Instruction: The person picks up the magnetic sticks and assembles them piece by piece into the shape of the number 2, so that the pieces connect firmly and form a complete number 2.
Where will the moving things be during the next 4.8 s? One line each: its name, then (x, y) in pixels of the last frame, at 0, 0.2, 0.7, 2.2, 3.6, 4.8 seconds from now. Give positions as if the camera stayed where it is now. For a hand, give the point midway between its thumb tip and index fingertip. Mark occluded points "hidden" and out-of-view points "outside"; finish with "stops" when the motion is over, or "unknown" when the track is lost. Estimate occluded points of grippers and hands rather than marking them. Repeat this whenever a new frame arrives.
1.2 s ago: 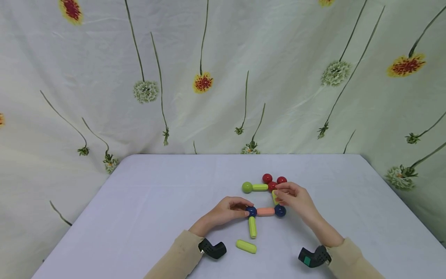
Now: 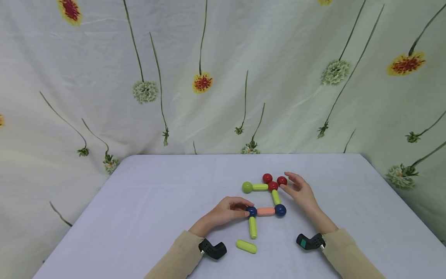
red magnetic ball: (282, 181) (282, 181) (282, 181) (285, 189) (269, 211) (267, 238)
right hand: (274, 178) (273, 178) (271, 180) (275, 187) (260, 210) (257, 236)

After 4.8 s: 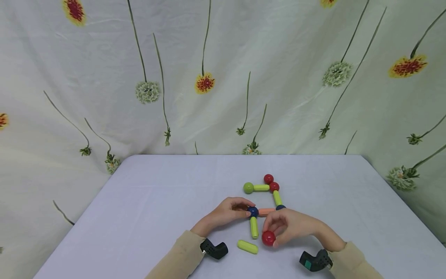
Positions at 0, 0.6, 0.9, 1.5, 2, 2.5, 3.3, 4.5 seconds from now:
red magnetic ball: (268, 238) (267, 243) (265, 244) (263, 245) (260, 245) (258, 244) stops
right hand: (259, 236) (257, 241) (256, 242) (254, 242) (251, 242) (249, 241) (238, 241) (231, 246)

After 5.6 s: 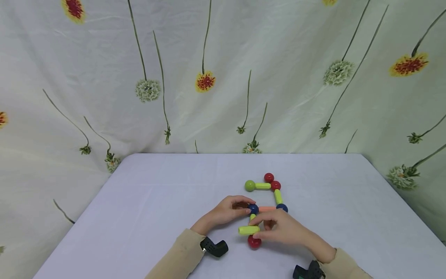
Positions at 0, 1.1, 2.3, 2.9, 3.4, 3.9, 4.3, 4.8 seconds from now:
lime green magnetic stick: (249, 230) (278, 232) (276, 239) stops
right hand: (243, 231) (270, 232) (271, 238) stops

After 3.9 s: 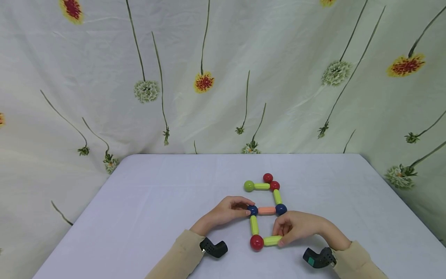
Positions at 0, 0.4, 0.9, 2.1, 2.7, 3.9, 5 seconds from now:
red magnetic ball: (268, 178) (268, 178) (268, 178) (268, 178) (268, 178) (269, 177) (283, 185)
left hand: (243, 208) (243, 208) (244, 208) (235, 203) (242, 222) (249, 239) (248, 239)
right hand: (268, 240) (268, 241) (269, 241) (267, 188) (261, 174) (258, 173) (273, 182)

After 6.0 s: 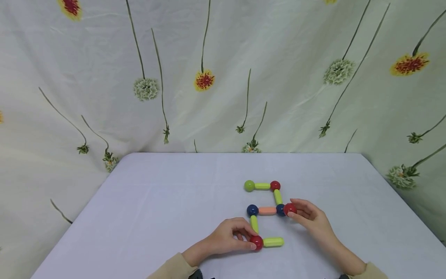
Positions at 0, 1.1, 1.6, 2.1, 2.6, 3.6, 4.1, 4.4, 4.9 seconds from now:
red magnetic ball: (290, 210) (285, 224) (286, 228) (289, 233) (290, 237) (291, 241) stops
right hand: (280, 205) (274, 220) (274, 224) (276, 230) (278, 234) (277, 238) (277, 240) (278, 241) (278, 229)

